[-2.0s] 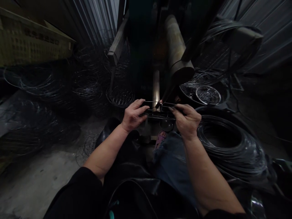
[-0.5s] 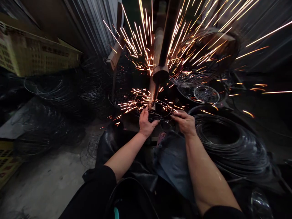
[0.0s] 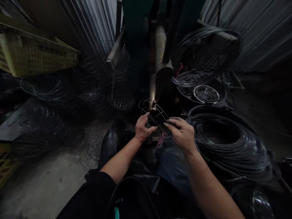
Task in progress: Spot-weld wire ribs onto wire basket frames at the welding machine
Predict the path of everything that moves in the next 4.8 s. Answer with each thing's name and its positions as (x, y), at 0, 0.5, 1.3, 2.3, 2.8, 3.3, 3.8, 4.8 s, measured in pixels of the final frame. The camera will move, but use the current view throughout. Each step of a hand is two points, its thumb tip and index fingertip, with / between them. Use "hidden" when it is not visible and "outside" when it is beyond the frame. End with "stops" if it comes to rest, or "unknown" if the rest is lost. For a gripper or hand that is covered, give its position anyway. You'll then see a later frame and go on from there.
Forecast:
round wire basket frame: (156, 117) (152, 112) (153, 114) (154, 116) (153, 113) (156, 115) (153, 113) (156, 111)
left hand: (156, 126)/(149, 113) (155, 119)/(147, 107) (153, 119)/(147, 108) (151, 116)/(149, 115) (148, 112)/(148, 112) (150, 113)/(149, 115) (146, 110)/(149, 115) (154, 123)/(153, 111)
right hand: (166, 123)/(165, 124) (160, 109)/(159, 111) (163, 118)/(162, 118) (167, 127)/(165, 126) (163, 115)/(161, 116) (169, 127)/(170, 124) (166, 117)/(162, 118) (170, 125)/(167, 124)

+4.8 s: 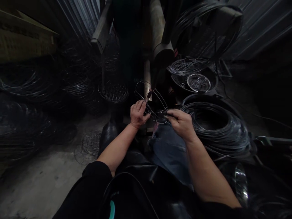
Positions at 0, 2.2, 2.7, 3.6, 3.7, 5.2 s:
round wire basket frame: (152, 102) (152, 108) (148, 109) (146, 110) (146, 110) (152, 102)
right hand: (167, 115)/(164, 115) (167, 120)/(165, 120) (160, 118)/(158, 115) (162, 123)/(160, 121) (163, 124)/(160, 122) (168, 118)/(167, 117)

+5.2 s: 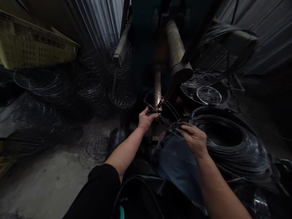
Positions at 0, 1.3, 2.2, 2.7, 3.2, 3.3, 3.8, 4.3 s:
left hand: (159, 114)/(154, 107) (160, 115)/(156, 108) (151, 110)/(150, 112) (151, 110)/(150, 111) (153, 109)/(152, 112) (154, 110)/(154, 113) (149, 108)/(150, 114) (148, 108)/(152, 115)
right hand: (179, 129)/(178, 128) (170, 112)/(169, 111) (166, 113)/(166, 112) (166, 114)/(165, 113) (167, 111)/(167, 111) (166, 111)/(167, 111) (171, 122)/(173, 117) (169, 112)/(171, 107)

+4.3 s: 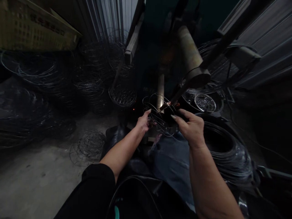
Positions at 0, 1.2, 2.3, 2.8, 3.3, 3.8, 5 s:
round wire basket frame: (160, 114) (156, 122) (149, 134) (152, 129) (156, 121) (159, 131) (164, 114)
left hand: (150, 109)/(152, 116) (149, 117)/(148, 121) (145, 127)/(138, 132) (144, 120)/(143, 125) (150, 120)/(151, 130) (156, 124)/(156, 123) (162, 107)/(162, 106)
right hand: (173, 115)/(175, 110) (169, 130)/(170, 126) (165, 139)/(165, 140) (168, 136)/(169, 130) (165, 132)/(175, 119) (170, 138)/(172, 124) (174, 120)/(177, 107)

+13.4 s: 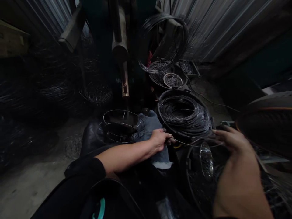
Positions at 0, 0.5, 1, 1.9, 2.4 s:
round wire basket frame: (121, 125) (121, 125) (121, 125) (122, 117) (126, 107)
thin curved wire rib: (193, 145) (208, 166) (168, 140) (114, 106) (121, 96)
left hand: (171, 136)/(171, 133) (181, 150)/(179, 145) (139, 150)/(140, 146) (104, 121)/(103, 107) (113, 108)/(116, 106)

